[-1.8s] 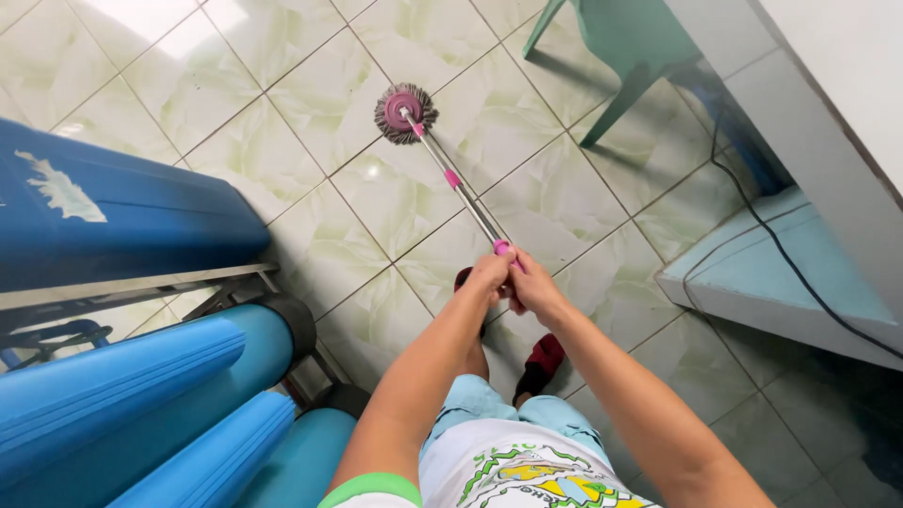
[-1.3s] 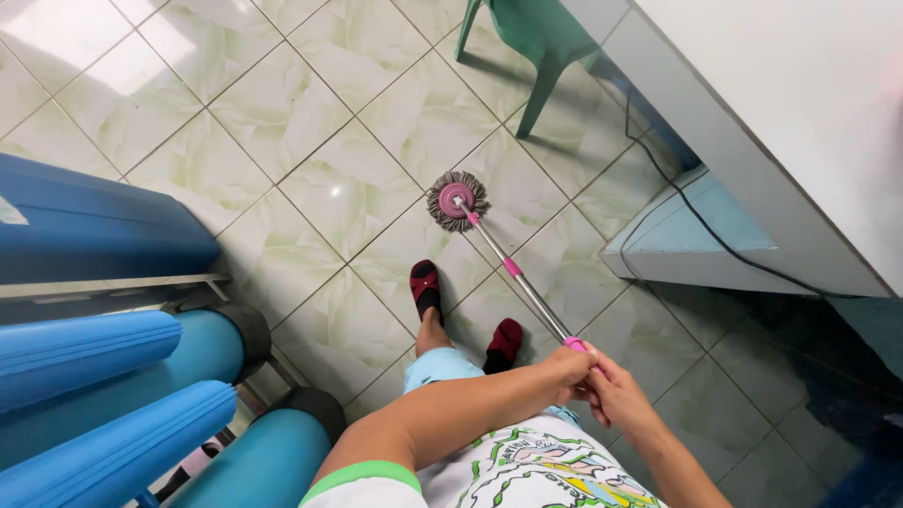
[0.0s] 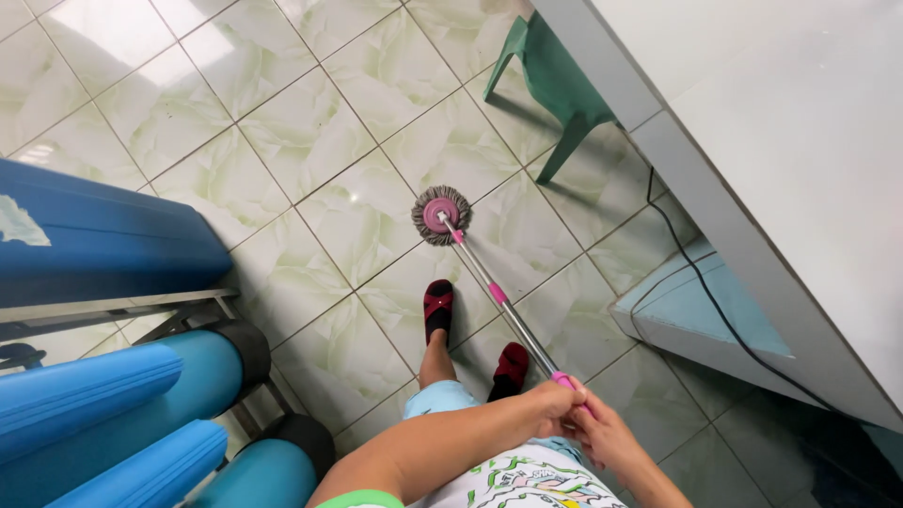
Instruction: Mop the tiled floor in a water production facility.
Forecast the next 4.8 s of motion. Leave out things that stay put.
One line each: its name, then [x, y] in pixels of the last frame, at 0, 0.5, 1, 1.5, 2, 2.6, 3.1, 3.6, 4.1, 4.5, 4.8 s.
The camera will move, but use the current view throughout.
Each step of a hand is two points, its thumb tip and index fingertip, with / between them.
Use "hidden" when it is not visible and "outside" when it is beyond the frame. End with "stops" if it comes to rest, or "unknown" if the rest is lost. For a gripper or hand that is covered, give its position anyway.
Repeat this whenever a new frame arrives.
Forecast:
pink spin mop with metal handle: [497, 294] [434, 183] [495, 256] [541, 285] [453, 111] [456, 122] [449, 113] outside [390, 69] [413, 113] [353, 59]
left hand: [585, 386]/[590, 404] [486, 255]/[491, 269] [569, 333]/[579, 347] [613, 364]/[623, 377] [510, 183]/[518, 197] [527, 196]/[536, 211] [529, 173]/[539, 190] [399, 32]/[412, 50] [467, 138]/[481, 153] [494, 173]/[510, 187] [425, 112]/[441, 126]
right hand: [572, 408]/[566, 381] [477, 262]/[476, 243] [565, 348]/[554, 330] [619, 385]/[608, 365] [497, 176]/[491, 169] [517, 197]/[510, 182] [515, 167]/[510, 156] [381, 13]/[375, 20] [451, 128]/[446, 118] [481, 165]/[479, 150] [408, 99]/[407, 92]

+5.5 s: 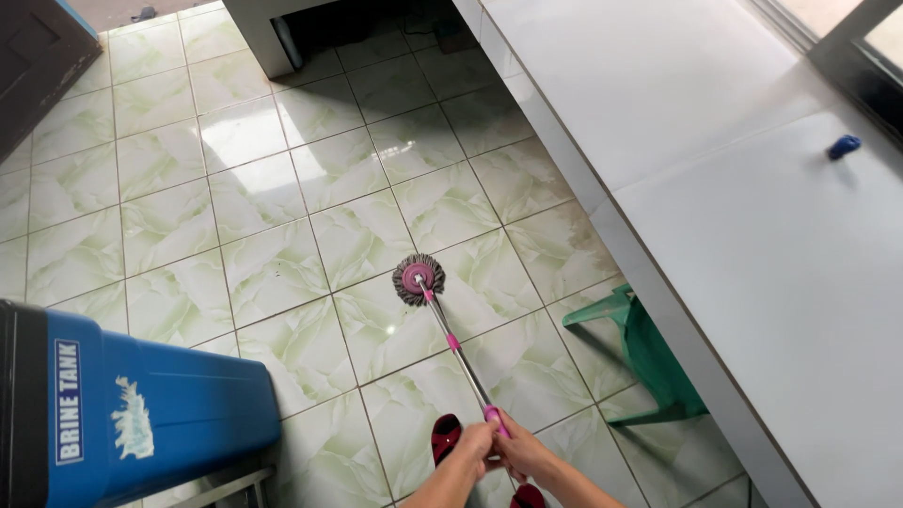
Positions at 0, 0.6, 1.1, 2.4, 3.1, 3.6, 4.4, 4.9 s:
pink spin mop with metal handle: [453, 341] [497, 436] [426, 327] [424, 341] [454, 404] [458, 445] [378, 358] [427, 441]
left hand: [497, 421]/[504, 435] [557, 497]/outside [467, 377]/[475, 390] [470, 392]/[480, 406] [519, 484]/[529, 498] outside [426, 425]/[438, 434] outside
right hand: [494, 435]/[490, 411] outside [462, 397]/[451, 393] [466, 407]/[457, 399] outside/[506, 490] outside [403, 450]/[399, 442] outside

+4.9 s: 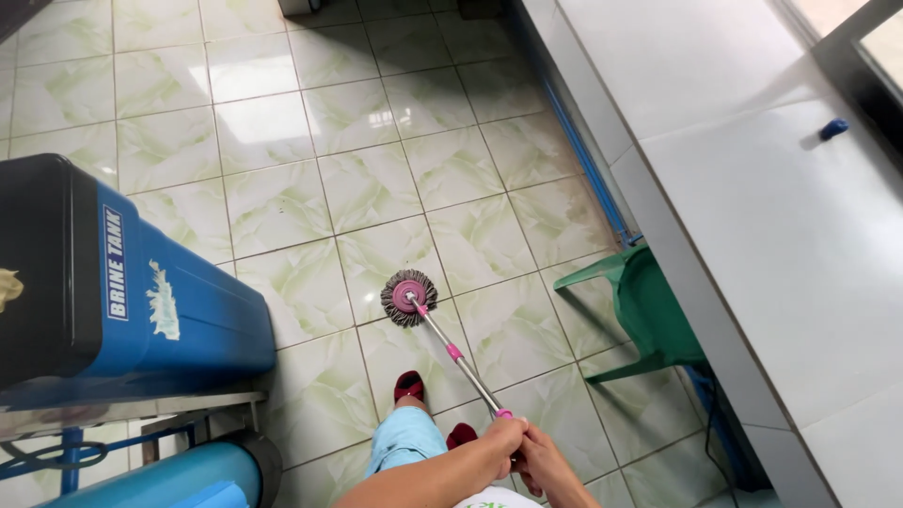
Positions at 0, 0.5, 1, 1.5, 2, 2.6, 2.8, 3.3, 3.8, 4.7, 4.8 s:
pink spin mop with metal handle: [453, 351] [407, 249] [387, 164] [448, 256] [435, 220] [406, 139] [423, 169] [475, 243] [442, 150] [491, 190] [502, 208]
left hand: [526, 421]/[534, 435] [452, 316]/[458, 329] [427, 227]/[430, 239] [506, 329]/[513, 345] [475, 286]/[482, 300] [435, 202]/[437, 214] [461, 238]/[463, 249] [536, 316]/[541, 334] [481, 210]/[484, 221] [540, 251]/[543, 263] [555, 268]/[560, 280]
right hand: [517, 432]/[504, 432] [441, 316]/[434, 318] [413, 211]/[407, 218] [497, 320]/[483, 325] [467, 277]/[462, 279] [425, 186]/[422, 190] [450, 221]/[446, 223] [527, 298]/[515, 307] [471, 193]/[466, 199] [532, 242]/[523, 243] [544, 265]/[535, 264]

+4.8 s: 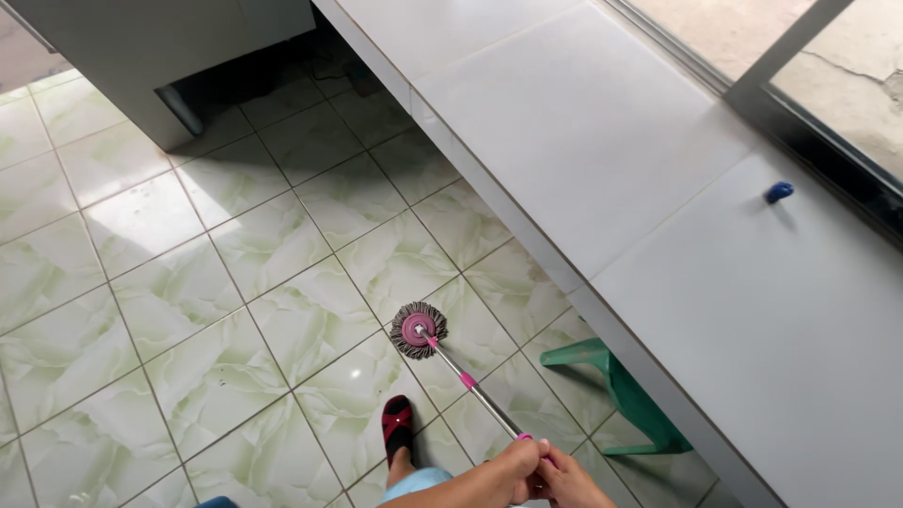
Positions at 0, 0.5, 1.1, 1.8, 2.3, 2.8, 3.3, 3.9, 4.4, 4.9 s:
pink spin mop with metal handle: [467, 381] [423, 316] [383, 242] [455, 302] [384, 216] [343, 160] [392, 227] [335, 154] [295, 125] [364, 203]
left hand: [548, 442]/[558, 457] [480, 368]/[491, 377] [430, 291]/[437, 303] [521, 351]/[534, 367] [435, 267]/[443, 278] [377, 207]/[384, 220] [454, 274]/[463, 285] [387, 188]/[397, 200] [342, 173]/[351, 183] [443, 241]/[453, 253]
right hand: [535, 453]/[525, 449] [472, 378]/[468, 374] [419, 296]/[417, 298] [515, 353]/[505, 360] [423, 269]/[420, 272] [367, 208]/[367, 214] [440, 269]/[433, 275] [370, 176]/[366, 175] [321, 154]/[326, 147] [418, 224]/[414, 225]

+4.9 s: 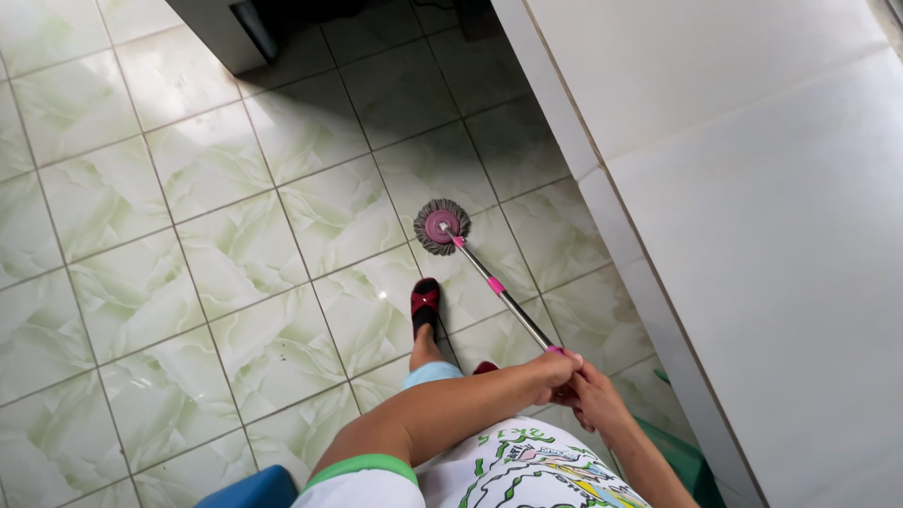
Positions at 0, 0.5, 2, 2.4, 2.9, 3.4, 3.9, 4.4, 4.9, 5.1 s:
pink spin mop with metal handle: [495, 285] [481, 222] [419, 290] [346, 174] [348, 221] [374, 342] [302, 234] [266, 192] [306, 344] [301, 342]
left hand: [580, 357]/[588, 376] [544, 293]/[550, 306] [496, 348]/[506, 360] [411, 230]/[418, 241] [409, 289]/[417, 301] [455, 410]/[466, 427] [376, 287]/[387, 298] [321, 255]/[331, 268] [390, 415]/[398, 430] [378, 408]/[387, 419]
right hand: [573, 368]/[561, 353] [532, 297]/[525, 281] [479, 365]/[472, 346] [391, 235]/[385, 218] [385, 300]/[389, 276] [426, 438]/[426, 405] [344, 298]/[346, 276] [299, 266]/[304, 241] [349, 447]/[355, 407] [350, 433]/[353, 398]

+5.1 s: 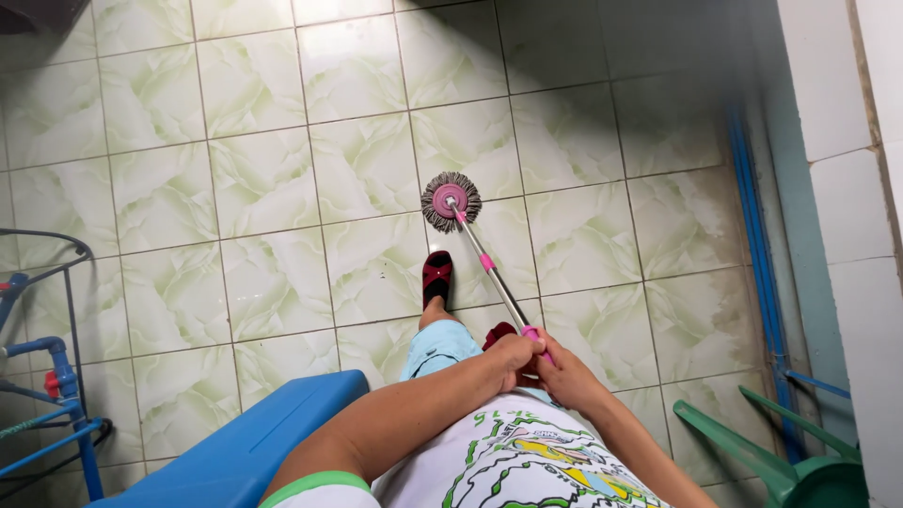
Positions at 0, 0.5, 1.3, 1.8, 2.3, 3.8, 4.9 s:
pink spin mop with metal handle: [485, 261] [426, 119] [419, 161] [435, 225] [344, 86] [304, 85] [357, 44]
left hand: [546, 341]/[549, 354] [481, 191]/[487, 203] [475, 235]/[482, 248] [510, 299]/[515, 308] [408, 152]/[413, 162] [383, 134]/[396, 150] [436, 101]/[445, 121]
right hand: [535, 355]/[533, 325] [470, 192]/[466, 171] [462, 240]/[462, 216] [498, 309]/[496, 282] [393, 147]/[387, 129] [364, 129]/[359, 130] [404, 87]/[399, 95]

